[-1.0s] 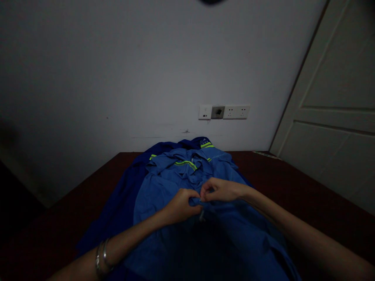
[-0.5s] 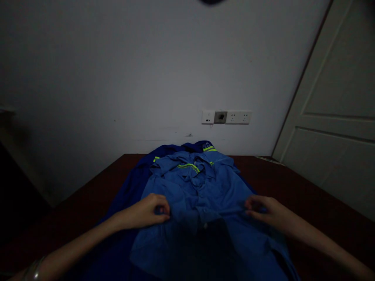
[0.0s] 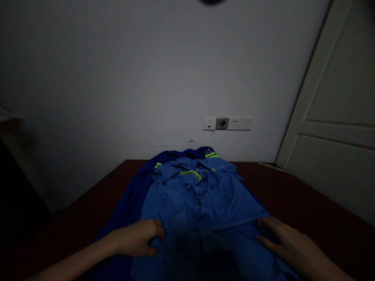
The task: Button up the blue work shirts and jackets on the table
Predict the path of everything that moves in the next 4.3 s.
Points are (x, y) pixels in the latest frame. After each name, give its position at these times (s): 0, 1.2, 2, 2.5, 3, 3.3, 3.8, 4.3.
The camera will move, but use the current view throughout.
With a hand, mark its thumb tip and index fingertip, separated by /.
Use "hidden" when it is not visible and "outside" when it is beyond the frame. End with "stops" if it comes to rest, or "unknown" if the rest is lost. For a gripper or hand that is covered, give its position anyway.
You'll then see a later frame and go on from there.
light blue work shirt with neon stripes: (204, 220) (199, 197) (201, 202) stops
left hand: (153, 259)/(165, 244) (149, 242)/(154, 242) (186, 180)/(185, 176) (185, 174)/(184, 171) (182, 170)/(183, 170) stops
right hand: (261, 236)/(256, 227) (189, 187)/(186, 183) (191, 167)/(190, 168) (191, 162)/(190, 163) (190, 164)/(190, 163) (188, 167)/(187, 164) stops

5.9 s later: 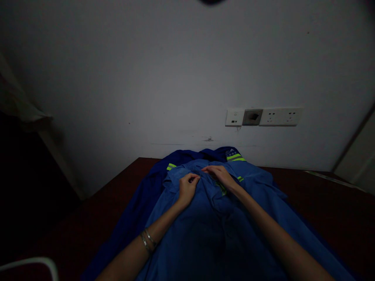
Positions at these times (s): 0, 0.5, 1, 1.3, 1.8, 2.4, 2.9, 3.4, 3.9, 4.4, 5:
left hand: (199, 177)/(200, 178) (200, 177)/(201, 178) (200, 178)/(201, 177) (201, 178)/(202, 177) (201, 179)/(201, 177) (199, 178)/(194, 174) (199, 178)/(193, 174) (200, 178)/(196, 175) (200, 184)/(202, 178) stops
right hand: (207, 169)/(202, 171) (205, 177)/(202, 173) (204, 176)/(201, 176) (203, 177)/(201, 176) (204, 177)/(201, 177) (202, 178)/(199, 177) (203, 180)/(201, 180) stops

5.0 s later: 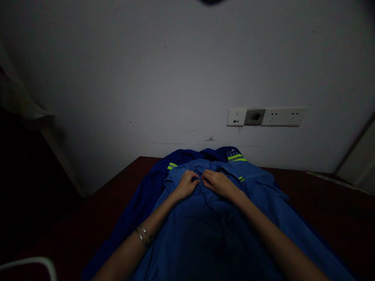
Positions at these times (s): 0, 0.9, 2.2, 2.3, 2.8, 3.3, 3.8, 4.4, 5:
light blue work shirt with neon stripes: (223, 222) (223, 223) (224, 223) (224, 222) (224, 222) (224, 223) (225, 225) (222, 232) (220, 229)
left hand: (199, 180)/(200, 180) (200, 180)/(201, 183) (202, 181)/(203, 177) (202, 181)/(203, 177) (202, 179)/(202, 179) (200, 177)/(200, 176) (203, 179)/(207, 174) (231, 192)/(233, 188) (236, 191)/(238, 191)
right hand: (204, 181)/(203, 181) (203, 181)/(202, 181) (206, 179)/(204, 178) (206, 179)/(204, 178) (205, 178)/(204, 177) (208, 175)/(204, 173) (226, 162)/(222, 159) (250, 177)/(245, 176) (253, 178)/(248, 177)

